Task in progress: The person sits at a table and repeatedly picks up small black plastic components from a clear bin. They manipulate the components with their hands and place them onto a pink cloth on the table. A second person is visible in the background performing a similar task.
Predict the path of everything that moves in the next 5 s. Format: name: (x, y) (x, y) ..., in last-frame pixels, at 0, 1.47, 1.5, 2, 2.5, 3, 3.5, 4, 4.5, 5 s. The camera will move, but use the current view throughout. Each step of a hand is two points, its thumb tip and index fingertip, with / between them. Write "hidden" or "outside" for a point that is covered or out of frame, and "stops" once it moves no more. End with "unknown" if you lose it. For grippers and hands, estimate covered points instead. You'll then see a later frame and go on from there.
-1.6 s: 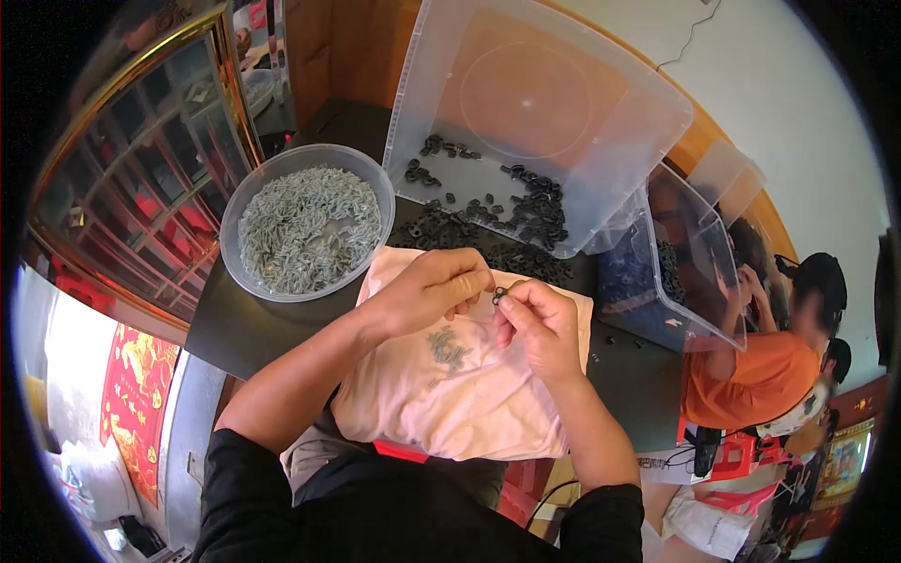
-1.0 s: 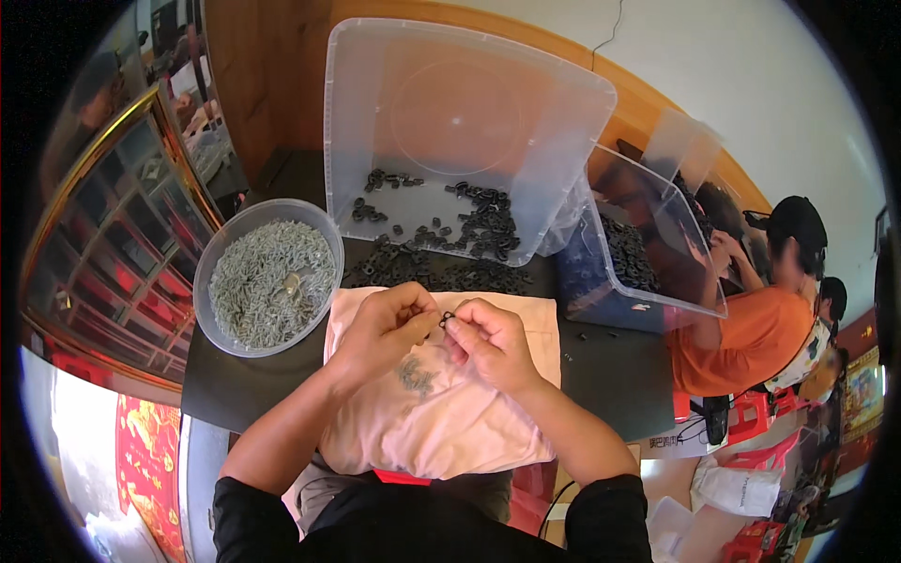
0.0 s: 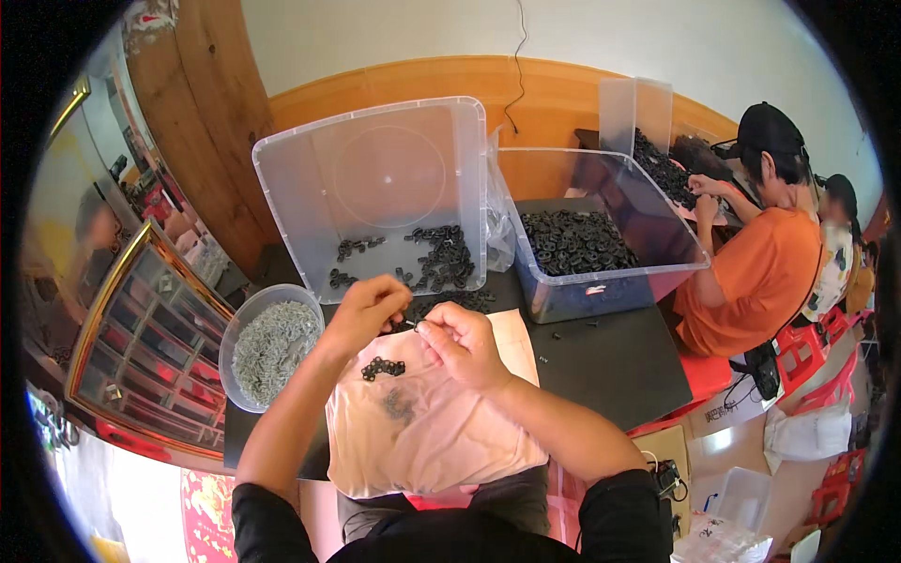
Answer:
black plastic ring insert: (412, 324) (426, 321) (427, 322) (423, 328) (418, 336) (416, 343) (412, 339) (416, 350) hidden hidden
black oval plastic shell: hidden (410, 334) (412, 335) (417, 342) (424, 349) (424, 353) (415, 346) (418, 355) hidden hidden
left hand: (409, 296)/(411, 305) (406, 340)/(410, 332) (406, 341)/(411, 332) (412, 350)/(417, 339) (416, 357)/(413, 353) (417, 363)/(411, 354) (412, 353)/(409, 350) (413, 354)/(411, 356) (402, 337)/(405, 338) (396, 324)/(394, 329)
right hand: (423, 327)/(427, 337) (437, 319)/(436, 315) (438, 319)/(436, 315) (432, 330)/(423, 320) (431, 336)/(419, 326) (429, 342)/(416, 334) (423, 356)/(406, 331) (424, 358)/(406, 340) (427, 340)/(404, 320) (623, 245)/(628, 226)

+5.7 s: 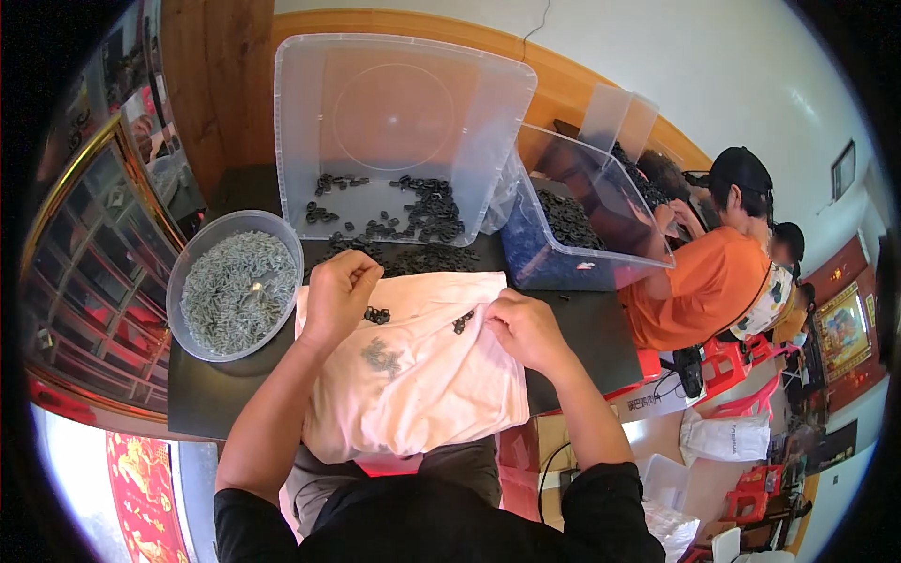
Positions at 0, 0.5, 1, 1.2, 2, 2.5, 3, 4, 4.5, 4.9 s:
black plastic ring insert: (459, 327) (462, 327) (449, 280) (437, 264) (438, 269) (428, 279) (417, 293) (421, 272) (493, 232) (492, 232)
left hand: (377, 272)/(373, 274) (379, 270)/(374, 273) (388, 302)/(386, 299) (409, 313)/(408, 308) (410, 319)/(408, 313) (413, 298)/(413, 295) (410, 291)/(412, 299) (398, 276)/(403, 279) (439, 240)/(438, 228) (435, 239)/(432, 228)
right hand: (496, 320)/(497, 318) (467, 335)/(464, 323) (458, 279)/(447, 272) (444, 267)/(437, 263) (441, 273)/(437, 265) (438, 281)/(431, 270) (429, 295)/(422, 286) (433, 279)/(429, 268) (494, 239)/(495, 225) (490, 239)/(493, 225)

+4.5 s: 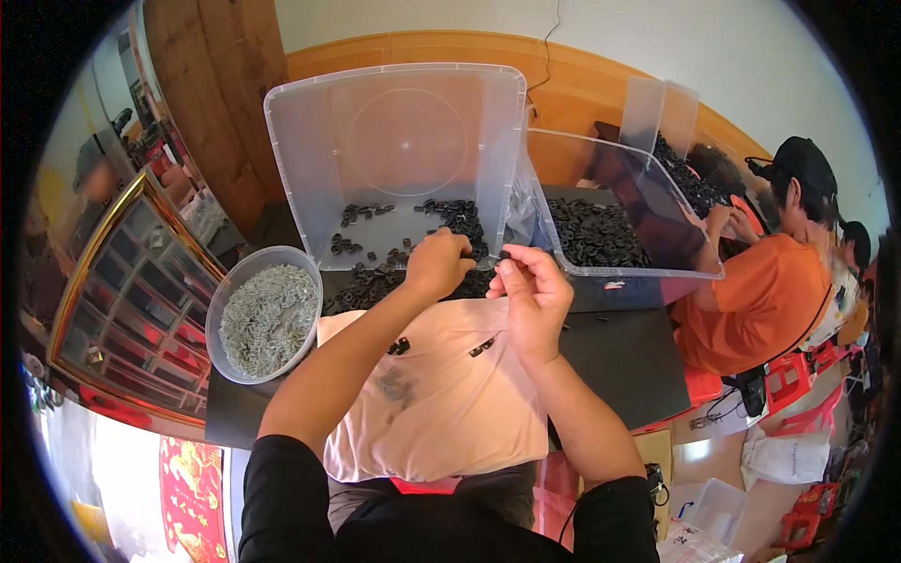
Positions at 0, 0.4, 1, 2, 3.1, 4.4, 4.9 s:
black plastic ring insert: (503, 256) (502, 256) (457, 292) (444, 306) (439, 315) stops
left hand: (466, 264)/(465, 251) (463, 262)/(459, 252) (427, 326)/(427, 303) (436, 329)/(434, 323) (428, 330)/(429, 324) (424, 320)/(443, 333) (421, 315)/(442, 328)
right hand: (505, 263)/(506, 248) (502, 264)/(504, 248) (469, 293)/(461, 276) (451, 312)/(446, 302) (450, 323)/(449, 308) (437, 332)/(431, 307) (440, 324)/(429, 297)

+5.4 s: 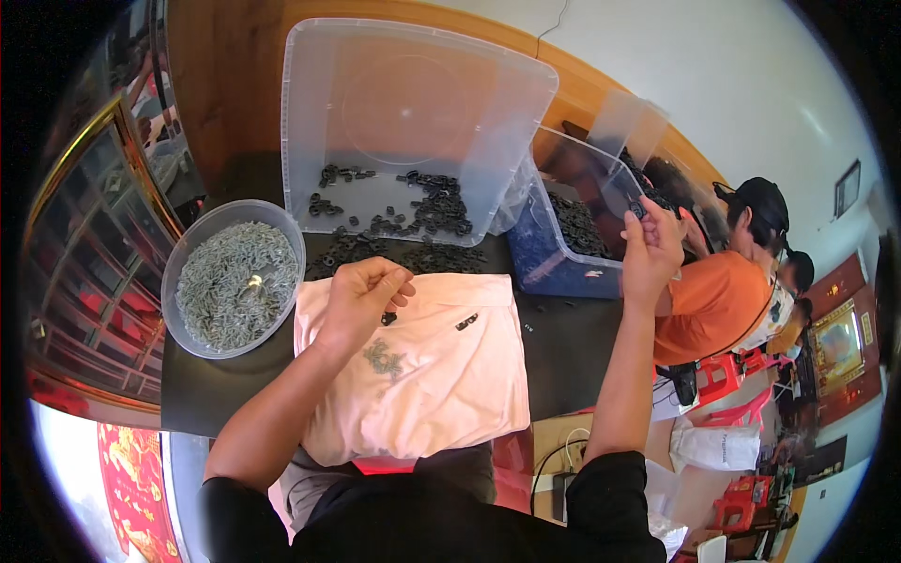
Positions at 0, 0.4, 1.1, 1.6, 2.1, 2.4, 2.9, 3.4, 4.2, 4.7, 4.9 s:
black plastic ring insert: (462, 325) (462, 325) (462, 325) (462, 325) (462, 325) (462, 325) (462, 325) (459, 326) (449, 285) (424, 290) (425, 292)
left hand: (401, 270)/(409, 279) (387, 264)/(395, 271) (376, 252)/(385, 258) (378, 253)/(382, 258) (386, 261)/(387, 266) (406, 287)/(407, 290) (405, 291)/(402, 293) (402, 287)/(398, 294) (418, 295)/(415, 299) (411, 283)/(411, 291) (414, 287)/(412, 293)
right hand: (628, 218)/(640, 201) (572, 267)/(574, 258) (464, 260)/(464, 258) (428, 314)/(426, 309) (412, 356)/(412, 351) (426, 317)/(431, 310) (472, 306)/(473, 300) (470, 331)/(466, 318) (458, 288)/(454, 283) (430, 298)/(428, 291) (429, 302)/(428, 297)

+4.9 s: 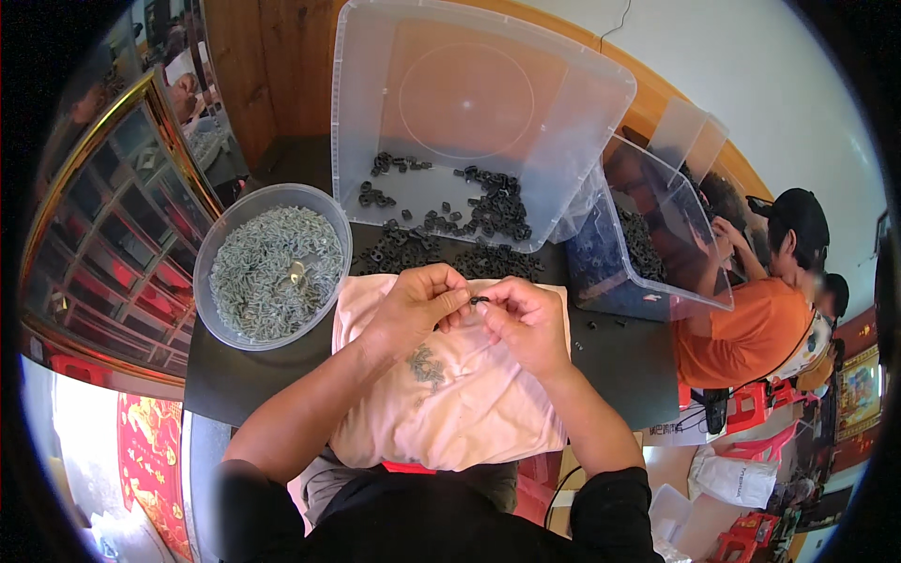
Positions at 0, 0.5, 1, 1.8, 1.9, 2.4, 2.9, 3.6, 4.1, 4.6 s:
black plastic ring insert: (479, 300) (477, 303) (477, 302) (478, 303) (477, 302) (482, 296) (479, 290) (520, 254) (524, 253) (496, 295)
left hand: (468, 293)/(466, 299) (467, 296)/(466, 299) (467, 291)/(468, 298) (473, 297)/(471, 305) (473, 297)/(471, 303) (473, 302)/(471, 301) (466, 295)/(466, 297) (487, 189)/(478, 185) (493, 179)/(489, 185) (452, 274)/(451, 271)
right hand: (482, 310)/(482, 305) (481, 309)/(481, 305) (484, 302)/(484, 301) (486, 309)/(486, 307) (486, 305)/(484, 303) (489, 299)/(487, 293) (487, 291)/(487, 289) (522, 265)/(525, 263) (526, 263)/(530, 263) (504, 289)/(499, 290)

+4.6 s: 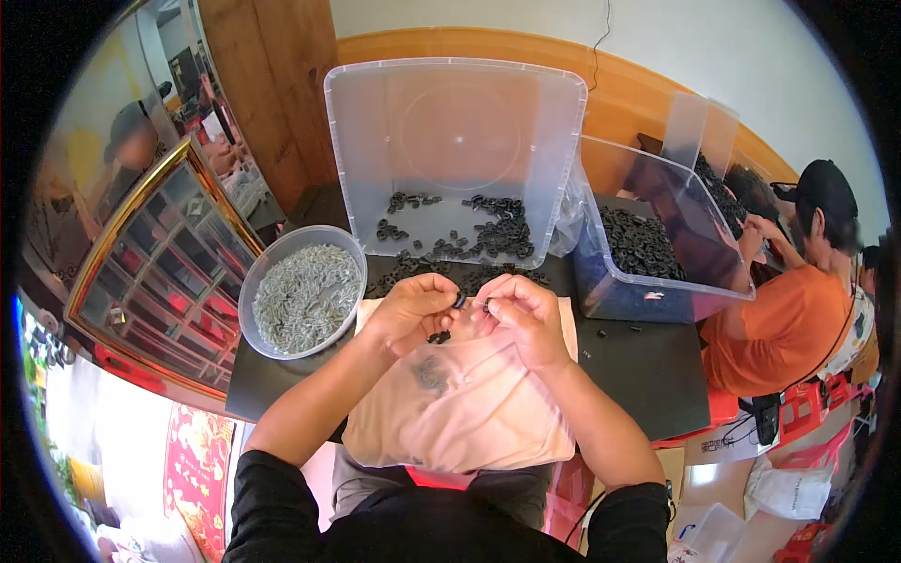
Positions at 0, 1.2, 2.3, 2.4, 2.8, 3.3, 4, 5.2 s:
black oval plastic shell: (459, 300) (471, 308) (471, 315) (472, 314) (471, 314) (470, 311) (470, 312) hidden
left hand: (452, 293)/(452, 290) (464, 312)/(464, 301) (467, 317)/(464, 312) (464, 314)/(462, 311) (461, 312)/(463, 311) (460, 309)/(461, 309) (462, 310)/(462, 309) (434, 276)/(438, 281)
right hand: (494, 301)/(490, 302) (494, 301)/(492, 300) (482, 319)/(477, 303) (479, 326)/(473, 302) (474, 326)/(474, 299) (475, 324)/(476, 295) (475, 323)/(473, 300) (553, 319)/(557, 319)

